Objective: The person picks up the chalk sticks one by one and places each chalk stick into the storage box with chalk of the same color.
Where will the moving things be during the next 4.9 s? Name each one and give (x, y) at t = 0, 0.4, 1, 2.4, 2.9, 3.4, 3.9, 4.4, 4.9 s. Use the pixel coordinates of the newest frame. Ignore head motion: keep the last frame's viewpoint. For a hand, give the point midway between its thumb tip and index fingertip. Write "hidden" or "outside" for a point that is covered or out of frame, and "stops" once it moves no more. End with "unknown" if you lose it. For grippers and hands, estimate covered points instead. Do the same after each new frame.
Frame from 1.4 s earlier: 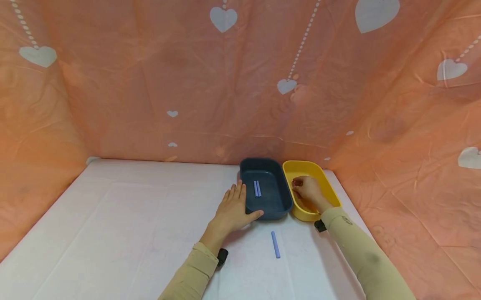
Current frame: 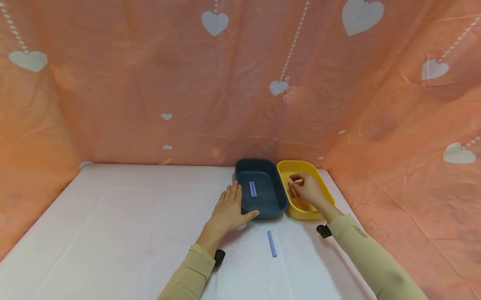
blue chalk stick: (271, 244) (271, 244) (271, 244) (272, 243) (273, 243) (273, 243) (273, 243) (274, 236) (274, 222)
right hand: (288, 181) (288, 187) (283, 210) (265, 238) (266, 239) (266, 238) (266, 237) (269, 228) (268, 214)

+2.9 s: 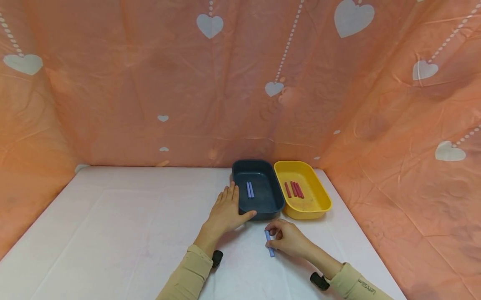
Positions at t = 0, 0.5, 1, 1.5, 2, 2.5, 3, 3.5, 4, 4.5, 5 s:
blue chalk stick: (270, 243) (270, 243) (271, 243) (272, 236) (271, 222) (270, 211) (268, 201) (263, 193) (260, 189) (257, 189) (255, 190)
right hand: (263, 239) (263, 238) (263, 237) (266, 228) (265, 215) (265, 203) (264, 193) (259, 186) (255, 182) stops

